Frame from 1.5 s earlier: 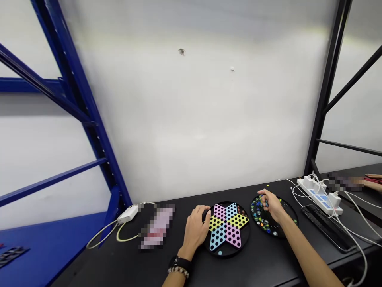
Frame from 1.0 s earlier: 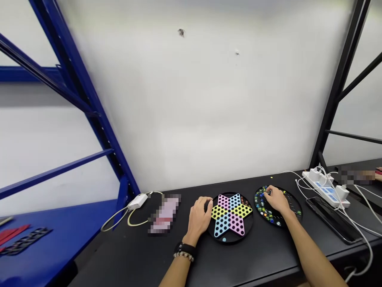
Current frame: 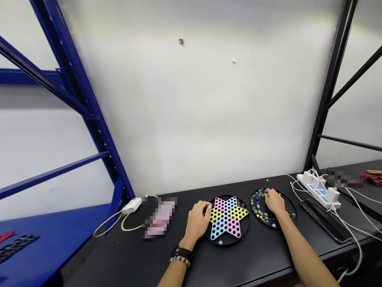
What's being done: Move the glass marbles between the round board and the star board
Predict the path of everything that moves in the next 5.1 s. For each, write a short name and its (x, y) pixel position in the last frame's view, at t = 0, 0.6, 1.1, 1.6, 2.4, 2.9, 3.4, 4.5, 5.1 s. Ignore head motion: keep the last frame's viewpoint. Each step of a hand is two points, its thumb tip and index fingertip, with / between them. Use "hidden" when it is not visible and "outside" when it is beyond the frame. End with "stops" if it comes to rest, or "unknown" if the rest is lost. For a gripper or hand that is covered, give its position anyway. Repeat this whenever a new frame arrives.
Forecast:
light blue marbles: hidden hidden hidden hidden hidden (277, 207) (247, 211) hidden hidden
right hand: (266, 193)/(265, 193) (250, 200)/(256, 208) (253, 199)/(259, 209) (253, 202)/(260, 208) (281, 218)/(290, 226) (278, 195)/(269, 192) (251, 195)/(239, 196) (208, 233)/(213, 240) (211, 234)/(212, 234)

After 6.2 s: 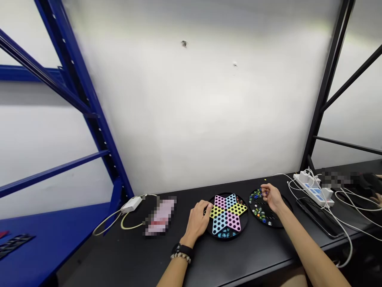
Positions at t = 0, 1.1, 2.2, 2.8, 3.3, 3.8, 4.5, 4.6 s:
dark blue marbles: hidden hidden hidden hidden (255, 200) (263, 202) (275, 205) (271, 206)
right hand: (265, 185)/(262, 187) (262, 186)/(264, 191) (260, 180)/(260, 187) (247, 196)/(249, 199) (258, 187)/(251, 189) (263, 194)/(270, 207) (268, 195)/(269, 202) (266, 190)/(268, 199)

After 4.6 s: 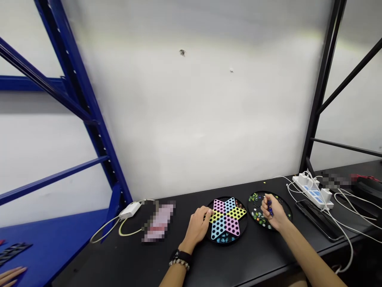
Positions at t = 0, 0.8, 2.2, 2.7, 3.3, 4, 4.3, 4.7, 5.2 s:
dark blue marbles: (270, 209) hidden (242, 224) stops
dark glass marbles: hidden hidden (273, 197) hidden hidden hidden hidden (251, 207) (253, 200)
right hand: (264, 194)/(267, 202) (235, 219)/(235, 223) (272, 191)/(270, 192) (275, 212)/(282, 222) (273, 217)/(278, 225) (246, 203)/(251, 210) (249, 210)/(250, 213) (249, 212)/(251, 212) (256, 190)/(259, 197)

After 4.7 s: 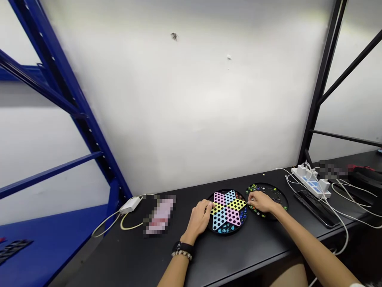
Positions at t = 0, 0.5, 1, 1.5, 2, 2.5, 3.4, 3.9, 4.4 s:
dark glass marbles: (251, 199) (253, 192) (254, 186) hidden hidden hidden hidden hidden hidden
right hand: (249, 203)/(251, 204) (256, 182)/(259, 189) (251, 178)/(252, 187) (218, 177)/(225, 184) (217, 188)/(218, 192) (223, 192)/(224, 185) (255, 207)/(253, 209) (260, 196)/(260, 199) (268, 208)/(268, 209)

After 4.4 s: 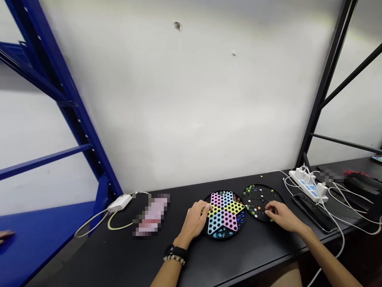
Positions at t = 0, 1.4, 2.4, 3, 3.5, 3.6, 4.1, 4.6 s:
yellow marbles: hidden hidden hidden hidden (281, 189) (282, 187) (273, 187) (263, 187)
right hand: (266, 211)/(265, 212) (252, 193)/(254, 194) (281, 198)/(281, 197) (279, 196)/(278, 198) (279, 184)/(280, 189) (279, 179)/(277, 184) (259, 191)/(256, 189) (266, 178)/(260, 182)

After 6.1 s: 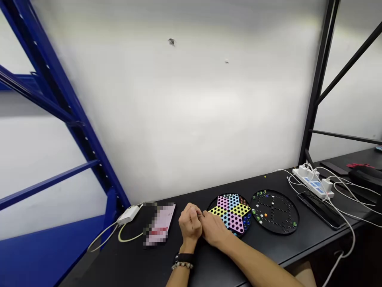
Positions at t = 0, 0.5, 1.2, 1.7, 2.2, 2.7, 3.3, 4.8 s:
green marbles: (261, 194) (261, 194) (261, 194) (261, 194) (261, 194) (261, 194) (261, 194) (276, 191)
left hand: (193, 209)/(199, 218) (194, 208)/(200, 217) (209, 210)/(211, 210) (214, 213)/(215, 209) (201, 205)/(207, 205) (204, 206)/(209, 207) (208, 207)/(213, 209) (208, 207)/(212, 209)
right hand: (201, 226)/(197, 220) (201, 230)/(198, 220) (223, 209)/(218, 202) (268, 190)/(264, 191) (230, 203)/(230, 203) (217, 219)/(213, 218) (249, 206)/(249, 208) (276, 179)/(274, 186)

